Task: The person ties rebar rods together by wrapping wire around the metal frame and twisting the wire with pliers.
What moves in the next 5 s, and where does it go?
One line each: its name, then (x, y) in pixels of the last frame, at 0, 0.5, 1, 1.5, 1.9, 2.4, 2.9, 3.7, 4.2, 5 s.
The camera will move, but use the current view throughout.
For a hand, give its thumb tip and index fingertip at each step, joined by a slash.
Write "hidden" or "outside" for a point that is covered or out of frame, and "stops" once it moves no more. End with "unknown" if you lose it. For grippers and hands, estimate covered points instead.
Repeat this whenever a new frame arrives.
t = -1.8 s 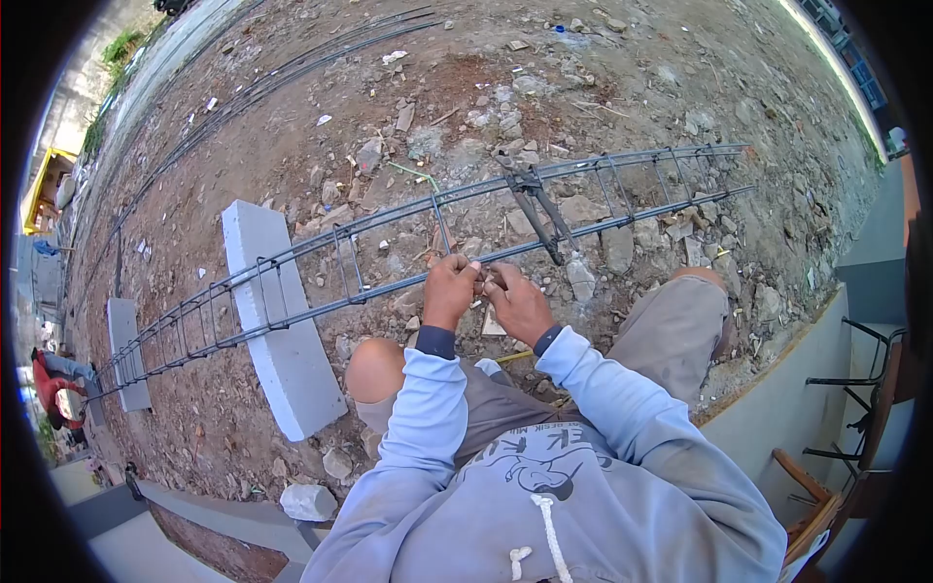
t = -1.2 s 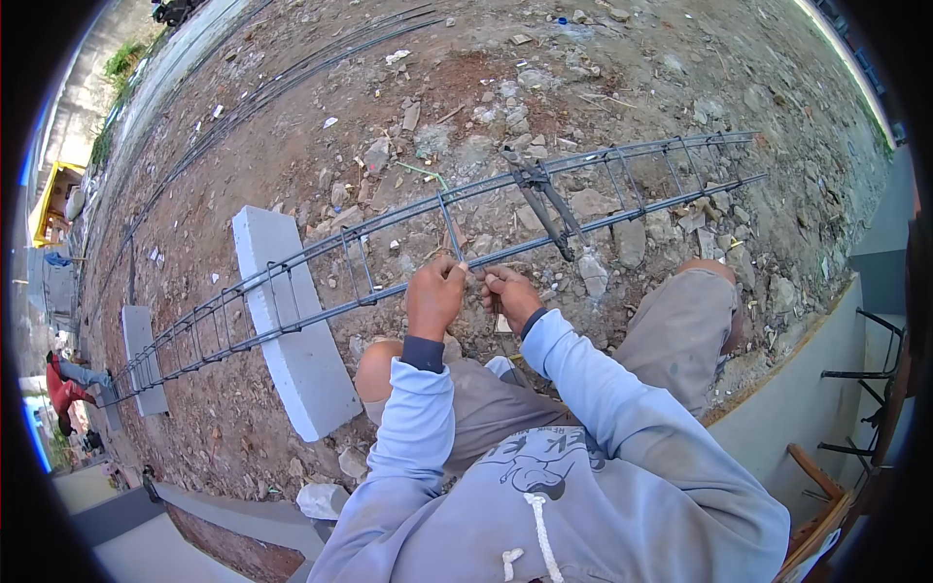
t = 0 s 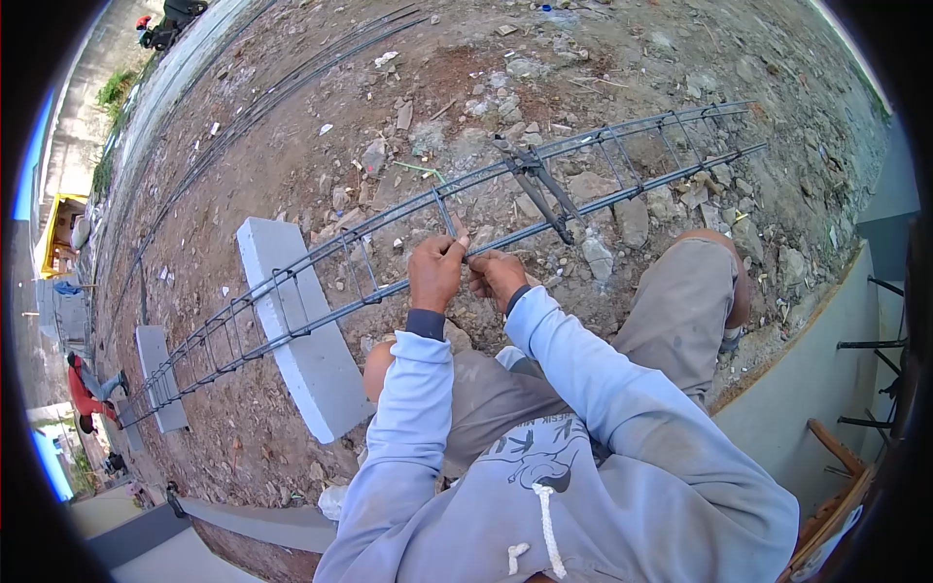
left hand: (463, 242)/(452, 257) (460, 262)/(460, 262) (457, 270)/(459, 266) (453, 268)/(460, 267) (451, 265)/(457, 262) (457, 260)/(461, 254) (456, 261)/(458, 257) (445, 246)/(453, 249) (454, 253)/(457, 253) (456, 255)/(460, 250)
right hand: (471, 261)/(472, 264) (472, 259)/(471, 263) (471, 259)/(474, 269) (463, 256)/(478, 266) (463, 254)/(478, 260) (463, 256)/(476, 261) (461, 256)/(477, 264) (462, 258)/(475, 263) (463, 258)/(476, 265) (457, 284)/(462, 271)

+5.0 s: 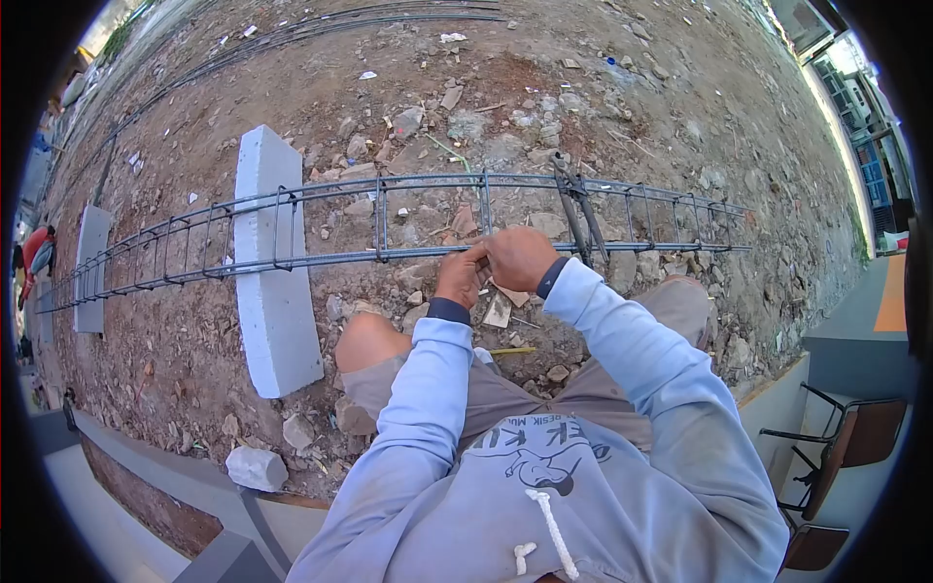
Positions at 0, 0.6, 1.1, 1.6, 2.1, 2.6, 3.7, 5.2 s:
dark long-handled pliers: (577, 208) (577, 208) (577, 208) (574, 204) (574, 208) (556, 239) (534, 231) (544, 235)
thin tie wire: (485, 252) (488, 243) (490, 250) (491, 248) (492, 250) (494, 252) (489, 252) (572, 232)
left hand: (482, 243)/(486, 239) (482, 239)/(488, 241) (488, 239)/(489, 241) (480, 243)/(481, 249) (488, 253)/(501, 255) (487, 251)/(499, 254) (482, 250)/(489, 258) (478, 250)/(485, 237)
right hand: (493, 268)/(500, 259) (494, 224)/(500, 218) (491, 265)/(500, 270) (571, 222)/(593, 204) (581, 228)/(592, 227) (586, 255)/(563, 218) (557, 234)/(534, 197) (568, 242)/(553, 198)

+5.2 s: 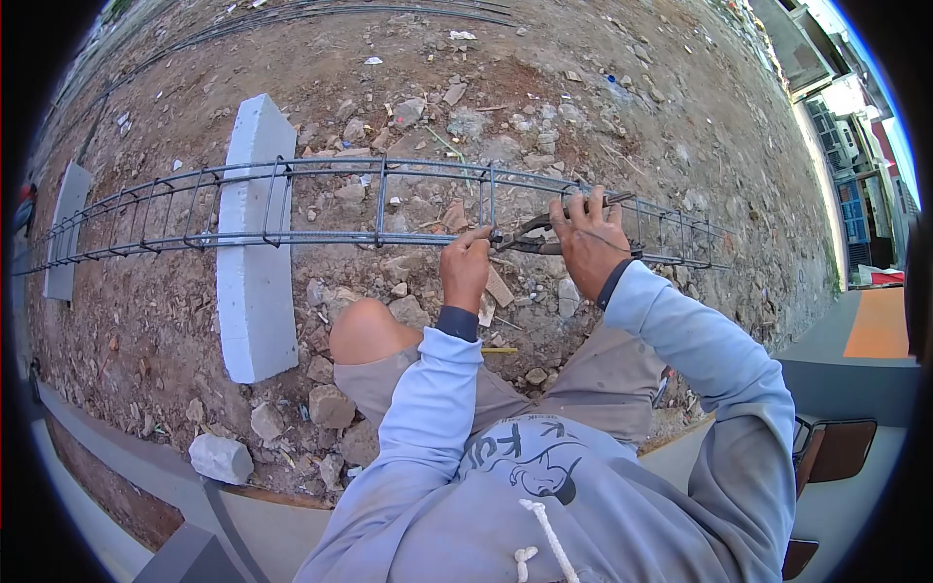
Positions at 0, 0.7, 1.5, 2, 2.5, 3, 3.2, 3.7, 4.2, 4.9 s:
dark long-handled pliers: (551, 233) (544, 232) (552, 230) (561, 235) (568, 232) (565, 219) (567, 219) (565, 229) (566, 224) (569, 235)
thin tie wire: (576, 233) (570, 232) (582, 138) hidden hidden hidden hidden hidden hidden hidden
left hand: (480, 243)/(486, 231) (481, 245)/(489, 231) (537, 242)/(530, 223) (550, 244)/(546, 217) (556, 240)/(560, 198) (560, 225)/(560, 190) (568, 220)/(564, 206) (570, 240)/(557, 206) (563, 246)/(561, 221) (568, 243)/(567, 223)
right hand: (573, 242)/(563, 199) (561, 228)/(575, 217) (572, 243)/(574, 223) (587, 240)/(591, 227) (584, 246)/(577, 199) (582, 210)/(582, 189) (586, 209)/(591, 197) (592, 252)/(605, 245) (580, 228)/(585, 209) (584, 248)/(588, 219)

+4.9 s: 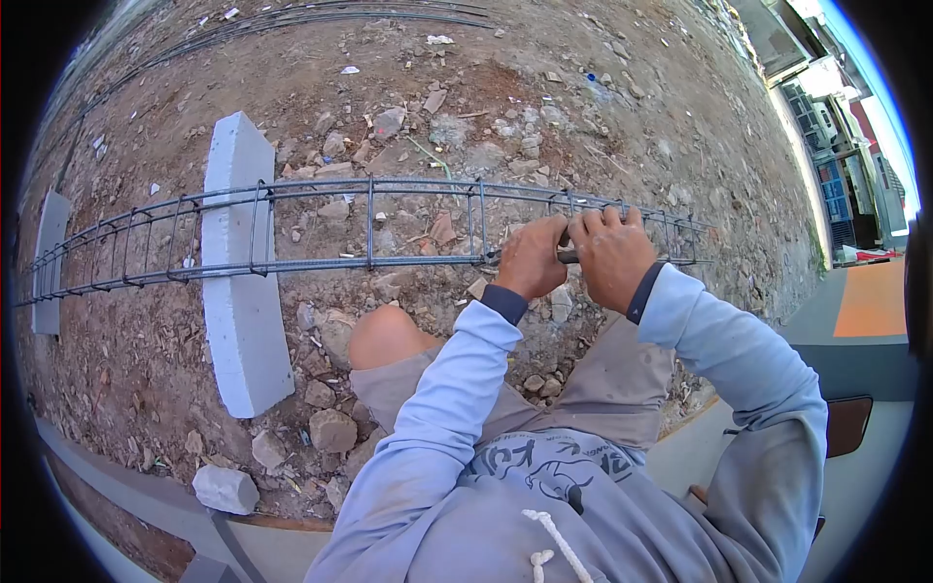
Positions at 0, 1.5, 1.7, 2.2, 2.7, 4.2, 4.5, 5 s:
dark long-handled pliers: (567, 251) (547, 277) (526, 262) (515, 213) stops
thin tie wire: hidden (513, 227) (502, 220) (432, 228) (460, 243) (381, 267) (376, 261) (371, 269)
left hand: (566, 257)/(563, 237) (531, 229)/(515, 233) (522, 218)/(512, 228) (425, 198)/(423, 210) (462, 243)/(456, 246) (376, 255)/(368, 247) (381, 242)/(370, 237) (367, 249)/(363, 264)
right hand: (584, 264)/(587, 234) (539, 307)/(537, 314) (523, 296)/(526, 306) (520, 247)/(540, 210) (500, 266)/(492, 242) (393, 278)/(384, 273) (376, 266)/(370, 264) (374, 276)/(374, 282)

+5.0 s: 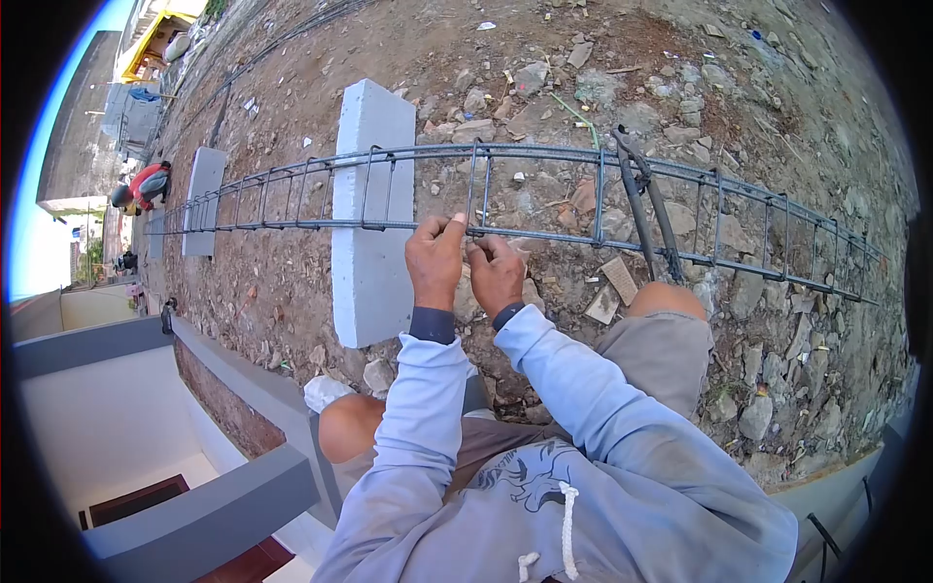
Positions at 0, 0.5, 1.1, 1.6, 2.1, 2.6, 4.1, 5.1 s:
left hand: (460, 219)/(459, 232) (451, 240)/(460, 241) (461, 230)/(471, 227) (453, 233)/(465, 235) (456, 224)/(467, 228) (459, 223)/(469, 233) (462, 221)/(466, 224) (471, 221)/(483, 223)

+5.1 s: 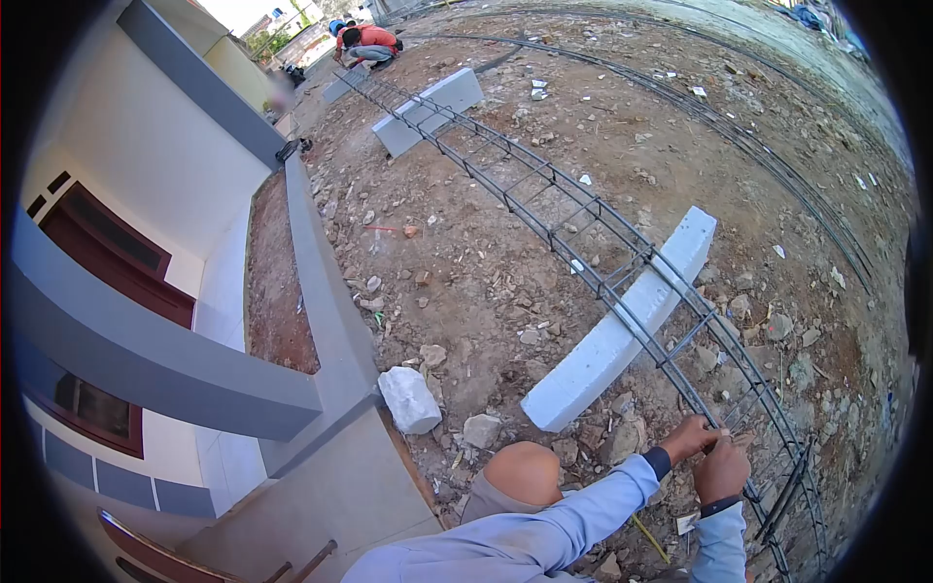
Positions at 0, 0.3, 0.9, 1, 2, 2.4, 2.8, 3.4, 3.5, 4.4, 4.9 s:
dark long-handled pliers: (787, 493) (787, 493) (787, 493) (787, 493) (795, 479) (744, 490) (727, 492) (714, 493) (705, 502) (701, 510) (711, 505)
left hand: (726, 432)/(723, 435) (726, 431)/(723, 435) (727, 431)/(723, 435) (726, 434)/(722, 436) (720, 437)/(717, 450) (716, 441)/(715, 455) (715, 442)/(716, 449) (712, 445)/(719, 457) (721, 446)/(732, 463) (733, 462)/(724, 479) (731, 456)/(726, 472)
right hand: (716, 450)/(717, 451) (725, 450)/(728, 451) (749, 441)/(754, 443) (745, 450)/(750, 453) (779, 503)/(790, 505) (728, 518)/(728, 518) (712, 525)/(736, 491) (698, 514)/(711, 506) (699, 507)/(690, 511) (670, 539)/(690, 539) (684, 536)/(722, 527)

